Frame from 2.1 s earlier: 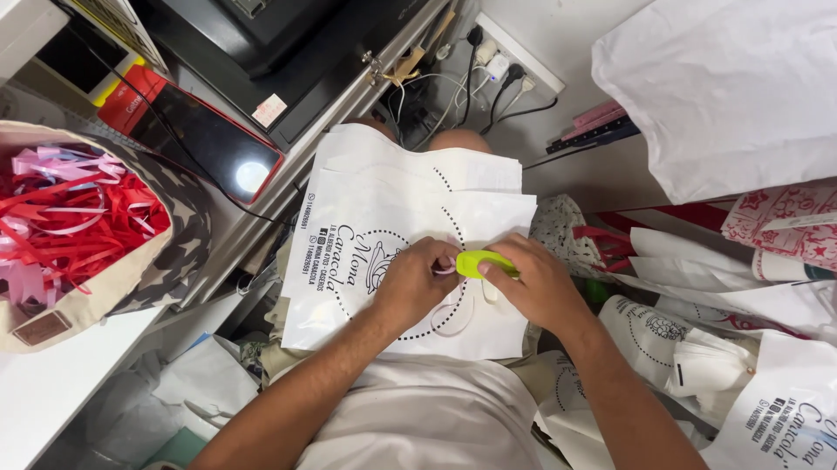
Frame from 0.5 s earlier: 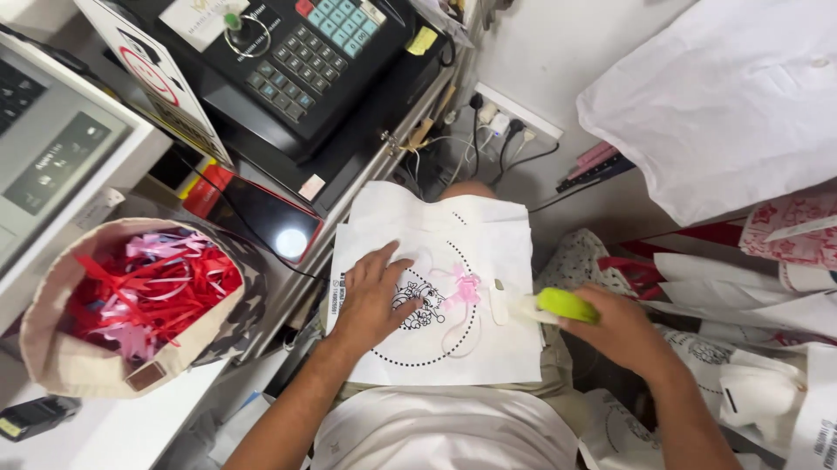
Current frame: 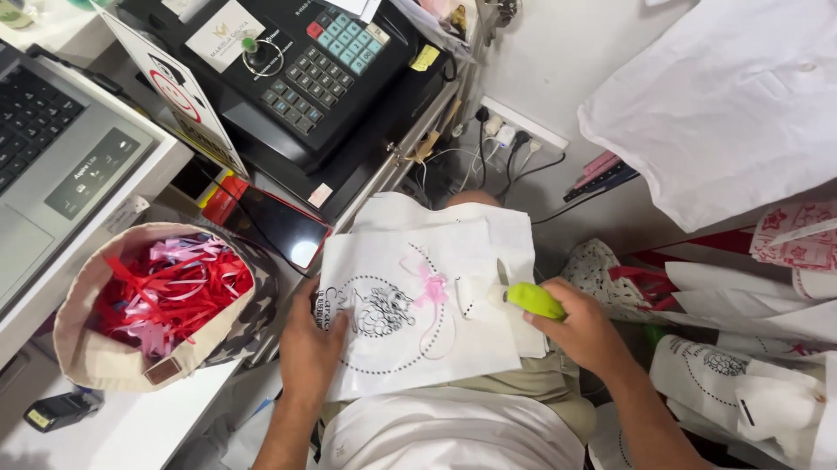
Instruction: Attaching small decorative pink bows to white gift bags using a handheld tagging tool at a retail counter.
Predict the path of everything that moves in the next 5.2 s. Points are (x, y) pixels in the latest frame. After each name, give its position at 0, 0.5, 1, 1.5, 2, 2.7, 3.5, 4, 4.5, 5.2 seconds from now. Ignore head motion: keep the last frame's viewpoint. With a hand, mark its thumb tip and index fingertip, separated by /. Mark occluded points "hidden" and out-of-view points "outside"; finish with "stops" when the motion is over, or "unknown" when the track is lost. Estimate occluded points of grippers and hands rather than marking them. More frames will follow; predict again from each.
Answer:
lime green stapler: (534, 302) (465, 329) (454, 299) hidden hidden hidden hidden hidden hidden (441, 284)
white printed gift bag: (416, 311) (434, 179) (592, 235) outside outside outside outside outside outside hidden
pink ribbon bow: (432, 286) (506, 271) (602, 251) outside outside outside outside outside outside hidden
left hand: (346, 313)/(314, 281) (376, 262)/(381, 230) (478, 264)/(487, 233) (489, 288)/(477, 259) outside outside unknown
right hand: (527, 317)/(534, 310) (481, 336)/(486, 298) (727, 295)/(771, 271) outside outside outside unknown

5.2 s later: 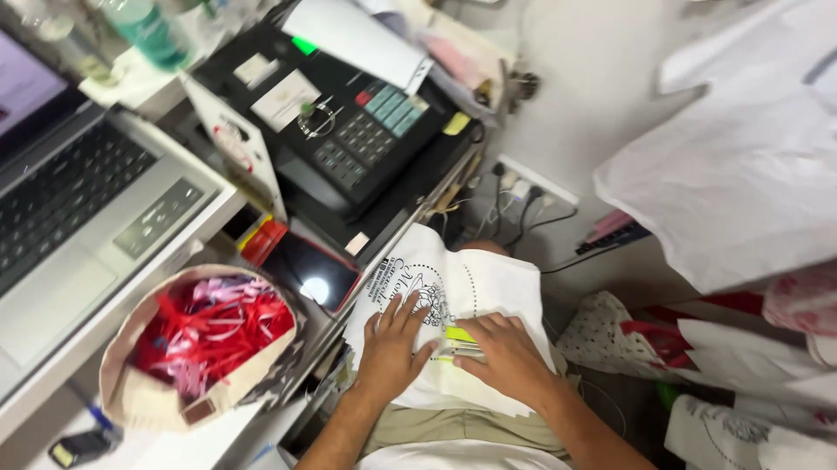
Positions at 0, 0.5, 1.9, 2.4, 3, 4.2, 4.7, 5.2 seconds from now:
lime green stapler: (463, 339) (505, 372) (543, 364) (557, 350) (551, 355) (527, 347) (525, 352) (530, 348)
white printed gift bag: (445, 326) (443, 341) (447, 343) (449, 353) (451, 349) (443, 339) (441, 367) (434, 381)
left hand: (433, 343)/(428, 309) (473, 346)/(474, 319) (471, 337)/(475, 339) (489, 332)/(497, 338) (509, 339)/(496, 336) (495, 438)/(502, 379) (517, 450)/(516, 413) (362, 376)/(362, 359)
right hand: (456, 363)/(455, 326) (509, 388)/(503, 379) (549, 380)/(528, 359) (563, 365)/(548, 344) (559, 364)/(543, 355) (520, 365)/(524, 338) (524, 365)/(525, 340) (525, 354)/(527, 317)

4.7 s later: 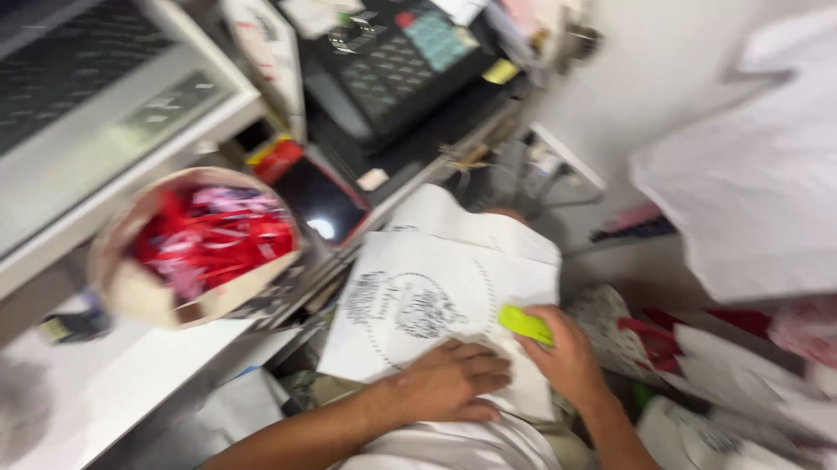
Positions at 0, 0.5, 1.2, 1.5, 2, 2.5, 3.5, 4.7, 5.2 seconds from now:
lime green stapler: (526, 325) (532, 322) (535, 362) (535, 362) (535, 362) (535, 362) (535, 362) hidden (524, 319)
red ribbon bow: hidden hidden hidden hidden (151, 240) (131, 219) (364, 263) (468, 304) (474, 311)
left hand: (498, 415)/(504, 381) (363, 314)/(364, 299) (188, 244)/(174, 232) (220, 206)/(194, 198) (171, 247)/(162, 208) (149, 236)/(137, 214) (360, 276)/(357, 270) (476, 320)/(482, 317) (469, 304)/(470, 319)
right hand: (519, 338)/(525, 314) (522, 328)/(533, 292) (283, 279)/(269, 267) (235, 269)/(220, 262) (254, 257)/(237, 221) (219, 243)/(203, 222) (379, 291)/(379, 258) (472, 321)/(472, 274) (511, 321)/(516, 286)

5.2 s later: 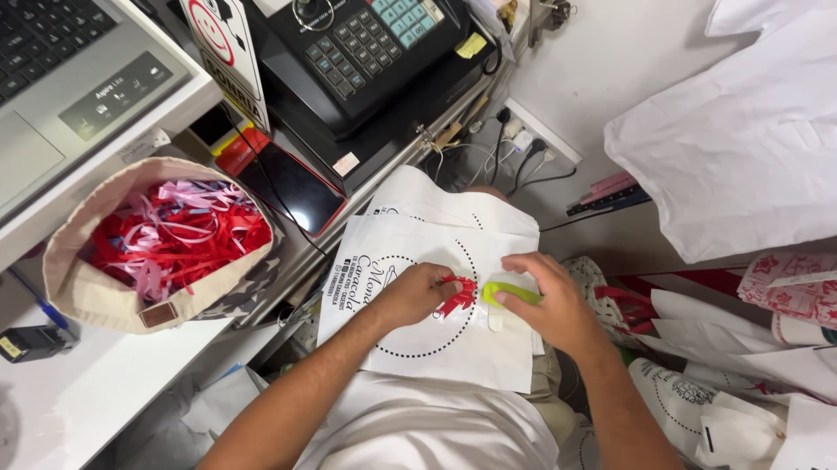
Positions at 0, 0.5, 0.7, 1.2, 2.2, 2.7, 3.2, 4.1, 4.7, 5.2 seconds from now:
lime green stapler: (510, 296) (508, 296) (506, 296) (505, 291) (503, 294) (502, 297) (497, 295) (537, 306) (488, 387) (488, 387)
white printed gift bag: (429, 303) (429, 303) (429, 303) (424, 291) (425, 292) (429, 293) (433, 292) (424, 293) (541, 254) outside
red ribbon bow: (460, 292) (470, 289) (469, 291) (474, 291) (478, 298) (470, 307) (470, 305) (436, 294) (552, 264) outside
left hand: (454, 286)/(456, 300) (467, 290)/(460, 296) (468, 290)/(459, 292) (472, 290)/(465, 281) (475, 300)/(482, 291) (478, 291)/(483, 285) (477, 287)/(481, 283) (351, 330)/(369, 303) (475, 391)/(523, 348) (742, 353)/(730, 281)
right hand: (497, 299)/(500, 264) (507, 311)/(502, 283) (506, 306)/(501, 284) (511, 287)/(500, 281) (507, 292)/(501, 286) (499, 297)/(500, 291) (497, 291)/(499, 287) (533, 316)/(532, 304) (648, 380)/(567, 279) (784, 468)/outside

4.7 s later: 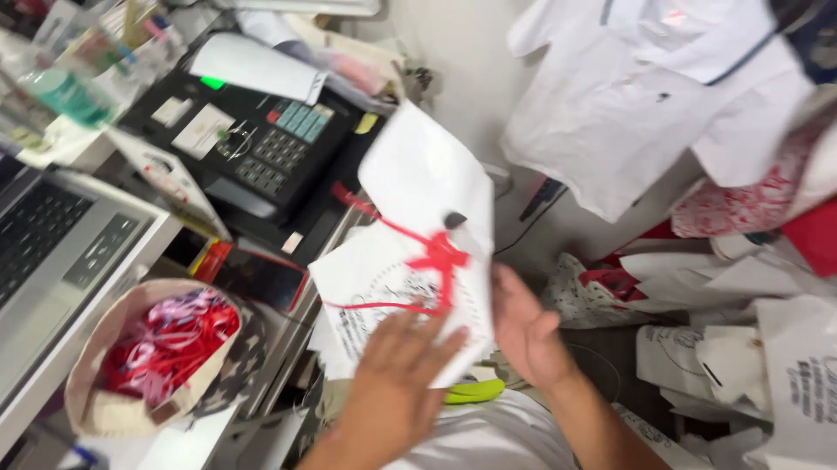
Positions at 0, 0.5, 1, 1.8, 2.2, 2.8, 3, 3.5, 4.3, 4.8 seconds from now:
lime green stapler: (473, 390) (473, 390) (473, 390) hidden hidden (463, 391) (477, 386) (490, 285) (492, 314) (509, 296)
white printed gift bag: (418, 248) (634, 323) (707, 359) outside outside hidden hidden hidden hidden hidden
red ribbon bow: (442, 255) (637, 331) (737, 363) outside outside hidden hidden hidden hidden hidden
white printed gift bag: (333, 339) (333, 339) (333, 339) (333, 339) (333, 339) (333, 339) (391, 291) (398, 312) (398, 300) (404, 305)
left hand: (438, 383)/(458, 330) (594, 266)/(576, 219) (635, 249)/(623, 261) outside (834, 445)/outside (407, 357)/(394, 314) (411, 374)/(391, 333) (441, 316)/(459, 293) (447, 306)/(462, 290) (463, 298)/(458, 295)
right hand: (548, 316)/(483, 266) (665, 343)/(697, 301) (815, 453)/outside outside unknown

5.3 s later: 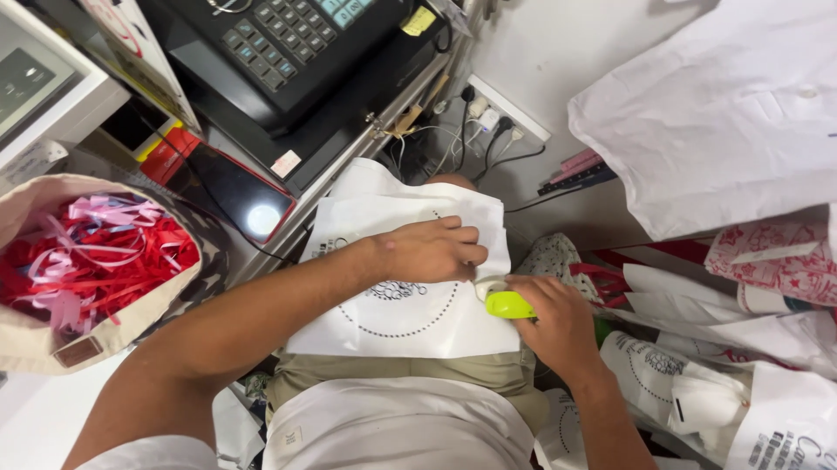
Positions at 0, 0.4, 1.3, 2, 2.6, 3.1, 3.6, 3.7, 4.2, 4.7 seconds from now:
lime green stapler: (510, 304) (509, 312) (485, 301) (468, 294) (472, 302) (461, 307) (450, 334) stops
white printed gift bag: (403, 281) (403, 284) (398, 294) (390, 298) (385, 315) stops
pink ribbon bow: hidden hidden hidden hidden hidden hidden (113, 366) (185, 344) (381, 319) (391, 322)
left hand: (466, 281)/(465, 273) (447, 297)/(442, 292) (452, 280)/(458, 271) (453, 386)/(471, 354) (94, 251)/(100, 243) (116, 210)/(114, 194) (66, 341)/(96, 325) (174, 305)/(180, 307) (381, 317)/(367, 306) (363, 331)/(388, 317)
right hand: (512, 310)/(507, 287) (506, 317)/(500, 296) (492, 316)/(487, 279) (484, 298)/(479, 269) (494, 288)/(497, 251) (499, 275)/(498, 246) (480, 277)/(481, 250) (437, 292)/(433, 266) (395, 311)/(387, 294) (392, 324)/(402, 292)

